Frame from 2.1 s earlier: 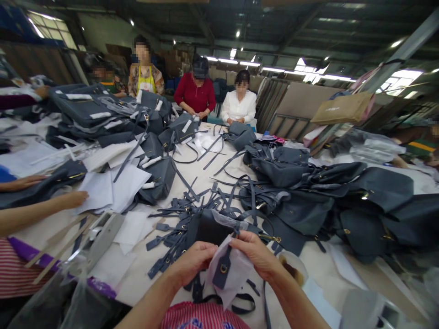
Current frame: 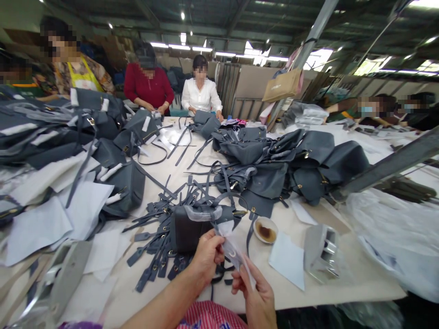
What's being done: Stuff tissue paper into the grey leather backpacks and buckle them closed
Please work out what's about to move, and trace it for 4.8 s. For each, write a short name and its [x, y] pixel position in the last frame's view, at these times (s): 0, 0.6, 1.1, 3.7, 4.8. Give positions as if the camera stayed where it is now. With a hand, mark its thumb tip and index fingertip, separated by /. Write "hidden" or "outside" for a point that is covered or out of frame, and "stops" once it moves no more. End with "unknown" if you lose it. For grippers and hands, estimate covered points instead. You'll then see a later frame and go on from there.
white tissue paper sheet: [233, 250] [214, 251] [203, 261] [204, 246] hidden
left hand: [227, 238]/[225, 237] [219, 244]/[218, 240] [206, 235]/[204, 247] [209, 226]/[206, 231] [197, 239]/[202, 229]
right hand: [239, 269]/[235, 261] [226, 284]/[219, 262] [207, 236]/[211, 242] [292, 265]/[296, 274] [198, 233]/[211, 240]

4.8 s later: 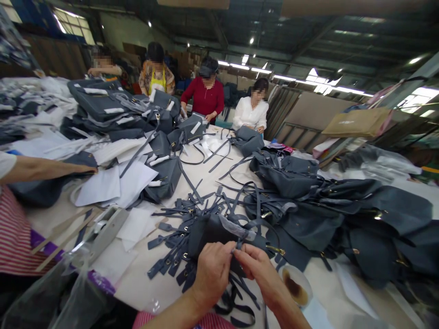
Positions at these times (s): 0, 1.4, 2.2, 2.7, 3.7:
white tissue paper sheet: hidden [228, 254] [225, 264] [223, 270] [227, 255]
left hand: [228, 254]/[236, 246] [227, 251]/[228, 255] [235, 253]/[223, 255] [229, 257]/[226, 251] [232, 254]/[226, 251]
right hand: [233, 250]/[243, 264] [231, 246]/[232, 250] [230, 250]/[233, 254] [232, 252]/[229, 253] [235, 248]/[228, 250]

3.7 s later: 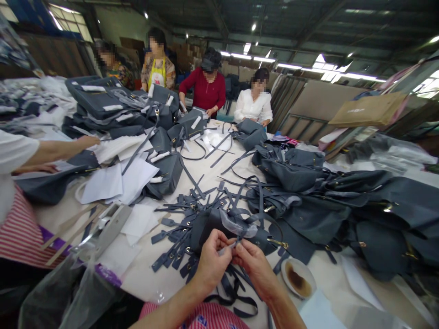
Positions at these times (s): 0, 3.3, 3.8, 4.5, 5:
white tissue paper sheet: [228, 249] [245, 143] stops
grey leather backpack: hidden [233, 243] [225, 253] [219, 256] [226, 253]
left hand: [232, 249]/[227, 246] [198, 240]/[198, 228] [201, 239]/[202, 230] [208, 262]/[202, 272] [218, 270]/[215, 281]

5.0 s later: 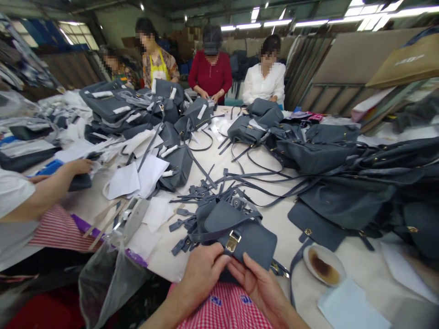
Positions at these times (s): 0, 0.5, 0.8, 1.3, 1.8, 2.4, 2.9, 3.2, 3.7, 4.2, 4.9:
grey leather backpack: [235, 239] [235, 241] [235, 244] [238, 242] [237, 243] [229, 246] [224, 241] [221, 245] stops
left hand: [227, 255]/[225, 265] [229, 262]/[227, 264] [229, 261]/[225, 264] [205, 224]/[208, 229] [200, 260]/[196, 253] [232, 208]/[230, 210] [212, 196]/[223, 198] [203, 241]/[202, 245] [209, 244]/[209, 246] [205, 256]/[203, 263] [211, 249]/[212, 252]
right hand: [243, 254]/[237, 246] [242, 261]/[241, 258] [241, 263]/[241, 258] [241, 261]/[238, 257] [248, 259]/[243, 259] [248, 249]/[246, 242] [222, 241]/[219, 240] [230, 243]/[222, 231] [229, 252]/[214, 239] [232, 251]/[218, 239] [226, 253]/[219, 245]

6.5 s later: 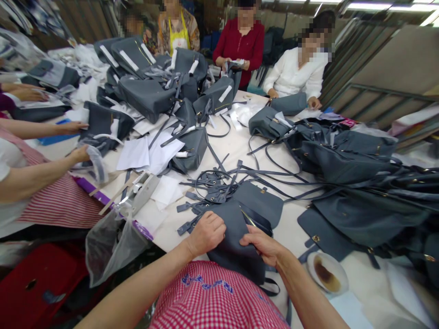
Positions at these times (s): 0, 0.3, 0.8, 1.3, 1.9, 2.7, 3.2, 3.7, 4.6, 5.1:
grey leather backpack: [237, 236] [237, 235] [236, 237] [236, 236] [237, 237] [247, 232] [239, 234] [242, 235] [237, 234] [232, 233]
left hand: [223, 226]/[221, 231] [217, 229]/[218, 231] [219, 242]/[219, 245] [215, 241]/[218, 244] [215, 240]/[217, 245] [241, 232]/[243, 230] [265, 252]/[266, 260] [271, 257]/[271, 266] stops
right hand: [243, 245]/[235, 232] [244, 245]/[235, 232] [239, 249]/[228, 236] [234, 250]/[224, 236] [236, 249]/[228, 238] [223, 251]/[215, 235] [277, 277]/[264, 275] [284, 262]/[277, 270] [278, 261]/[270, 254] [285, 263]/[282, 265]

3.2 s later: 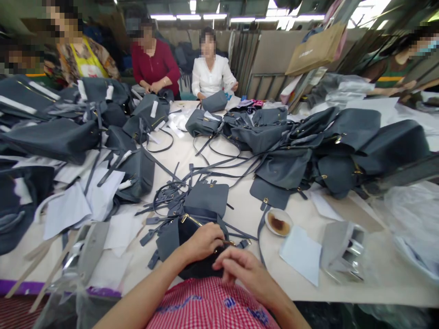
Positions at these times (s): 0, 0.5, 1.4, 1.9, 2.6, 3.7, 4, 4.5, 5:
grey leather backpack: [195, 239] [197, 239] [192, 241] [191, 242] [190, 240] [192, 230] [202, 233] [201, 236] [204, 243]
left hand: [221, 241]/[223, 249] [226, 243]/[228, 251] [223, 244]/[225, 254] [221, 245]/[223, 254] [218, 249]/[230, 245] unknown
right hand: [224, 261]/[217, 265] [232, 243]/[233, 252] [228, 244]/[223, 241] [239, 240]/[239, 244] [230, 221]/[229, 227] [216, 209]/[209, 207] [222, 215]/[217, 212] [223, 221]/[219, 219] [226, 235]/[220, 235]

